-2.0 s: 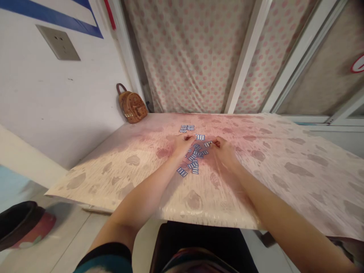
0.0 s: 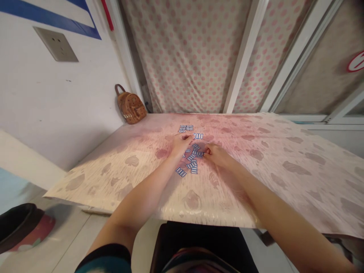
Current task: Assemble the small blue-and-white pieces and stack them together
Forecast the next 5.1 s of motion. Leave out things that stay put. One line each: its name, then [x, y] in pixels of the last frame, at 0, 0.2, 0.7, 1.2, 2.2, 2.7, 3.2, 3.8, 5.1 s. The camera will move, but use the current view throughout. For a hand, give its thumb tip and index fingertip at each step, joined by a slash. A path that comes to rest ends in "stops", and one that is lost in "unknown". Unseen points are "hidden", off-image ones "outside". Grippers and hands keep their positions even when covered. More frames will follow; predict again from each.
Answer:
stack of blue-and-white striped pieces: [198, 136] [198, 137] [198, 137] [199, 138] [202, 140] [205, 140] [206, 140] [206, 140] [202, 140]
blue-and-white striped piece: [201, 154] [201, 154] [201, 155] [209, 139] [210, 139] [208, 140] hidden hidden hidden
blue-and-white striped piece: hidden hidden hidden [204, 153] [204, 153] [204, 153] [204, 153] [204, 153] [211, 138]
left hand: [195, 136]/[195, 137] [195, 136]/[195, 137] [195, 136]/[195, 137] [195, 139]/[196, 139] [197, 141]/[199, 141] [200, 140]/[201, 141] [202, 141]/[203, 141] [201, 140]/[202, 140] [197, 140]/[199, 140]
right hand: [206, 154]/[204, 153] [205, 155]/[206, 155] [207, 156]/[208, 157] [214, 142]/[213, 144] [211, 140]/[215, 142] [208, 141]/[212, 144] [207, 142]/[210, 145] [207, 144]/[203, 138] [211, 140]/[208, 144]

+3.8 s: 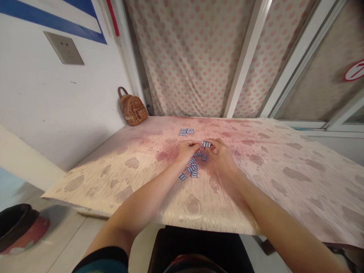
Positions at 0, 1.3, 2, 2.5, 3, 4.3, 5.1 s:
stack of blue-and-white striped pieces: [206, 144] [202, 144] [205, 144] [206, 144] [207, 145] [194, 136] [196, 137]
blue-and-white striped piece: [204, 157] [211, 142] [209, 144] hidden hidden hidden hidden
left hand: [201, 144]/[203, 144] [198, 143]/[200, 144] [201, 144]/[203, 144] [203, 144]/[204, 145] [204, 145]/[205, 145] [191, 135]/[191, 136] [193, 136]/[193, 137]
right hand: [208, 148]/[203, 141] [211, 144]/[209, 148] [209, 146]/[207, 155] [211, 146]/[208, 155] [210, 146]/[207, 155] [205, 156]/[197, 154] [199, 159]/[197, 159]

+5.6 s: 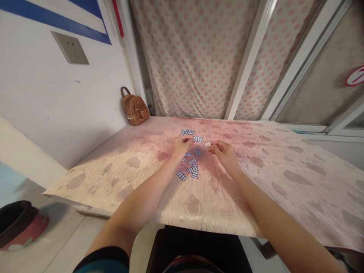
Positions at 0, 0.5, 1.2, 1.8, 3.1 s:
stack of blue-and-white striped pieces: [198, 140] [201, 143] [199, 133] [207, 143] [205, 146]
blue-and-white striped piece: [208, 144] [210, 145] [207, 153] [213, 142] hidden
left hand: [194, 139]/[195, 139] [197, 143]/[199, 142] [198, 135]/[195, 136] [207, 141]/[205, 144] [207, 146]/[202, 146]
right hand: [212, 144]/[209, 147] [212, 146]/[211, 144] [208, 152]/[206, 152] [217, 139]/[215, 149] [211, 146]/[211, 149]

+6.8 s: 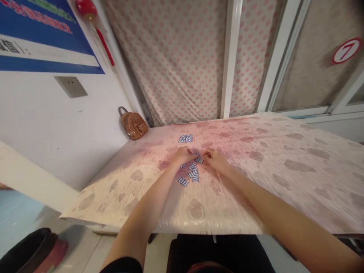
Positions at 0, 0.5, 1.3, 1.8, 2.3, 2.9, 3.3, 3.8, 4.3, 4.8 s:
blue-and-white striped piece: [198, 158] [198, 150] [209, 144] [209, 144] [203, 146] [202, 149] [200, 153] [200, 150] [200, 148] [200, 147]
left hand: [197, 156]/[192, 155] [199, 152]/[198, 152] [191, 164]/[187, 162] [193, 169]/[191, 166] [194, 153]/[192, 154] [194, 150]/[194, 151] [197, 151]/[195, 152] [200, 150]/[197, 148] [200, 148]/[198, 150] [199, 146]/[198, 150]
right hand: [206, 157]/[203, 157] [202, 153]/[201, 150] [210, 145]/[213, 146] [210, 146]/[212, 147] [206, 149]/[208, 150] [205, 152]/[207, 153] [202, 155]/[204, 156] [203, 149]/[206, 154] [205, 145]/[205, 149] [204, 146]/[205, 150]

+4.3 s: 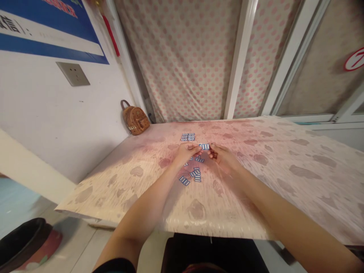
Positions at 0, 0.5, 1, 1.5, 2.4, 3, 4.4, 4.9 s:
blue-and-white striped piece: [204, 147] [204, 146] [206, 149] [205, 148] [205, 148] [196, 141] [196, 143] [181, 135]
left hand: [204, 147]/[201, 149] [203, 145]/[202, 149] [205, 146]/[203, 150] [204, 146]/[203, 149] [203, 147]/[202, 148] [193, 141]/[193, 143] [194, 141]/[193, 144] [178, 134]/[178, 136]
right hand: [209, 144]/[209, 149] [208, 145]/[208, 150] [208, 145]/[206, 150] [206, 146]/[208, 151] [207, 147]/[208, 151] [196, 174]/[195, 171] [197, 178]/[199, 173] [199, 178]/[198, 177]

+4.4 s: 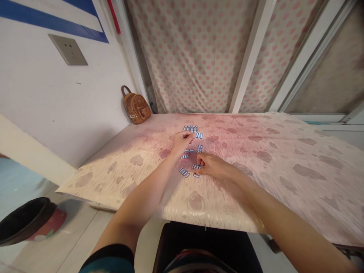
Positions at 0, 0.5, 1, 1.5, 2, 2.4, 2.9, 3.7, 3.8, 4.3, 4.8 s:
blue-and-white striped piece: [199, 135] [184, 126] [188, 129] [205, 138] [203, 139] [207, 140] [208, 142] [211, 141] [211, 141] [206, 136] [200, 135]
blue-and-white striped piece: [197, 167] [198, 169] [197, 170] [207, 146] [204, 153] [209, 144] [210, 143] hidden hidden hidden hidden
left hand: [197, 133]/[195, 136] [181, 124]/[180, 127] [187, 127]/[185, 130] [202, 136]/[201, 137] [200, 137]/[200, 138] [205, 140]/[204, 141] [209, 141]/[207, 142] [208, 139]/[207, 141] [209, 139]/[208, 141] [203, 135]/[203, 138] [198, 134]/[197, 135]
right hand: [197, 171]/[200, 166] [199, 171]/[199, 169] [201, 170]/[200, 170] [211, 143]/[210, 145] [206, 152]/[207, 153] [213, 143]/[215, 147] [213, 143]/[215, 147] [210, 145]/[208, 138] [211, 144]/[207, 139] [210, 145]/[209, 140] [204, 162]/[208, 161]

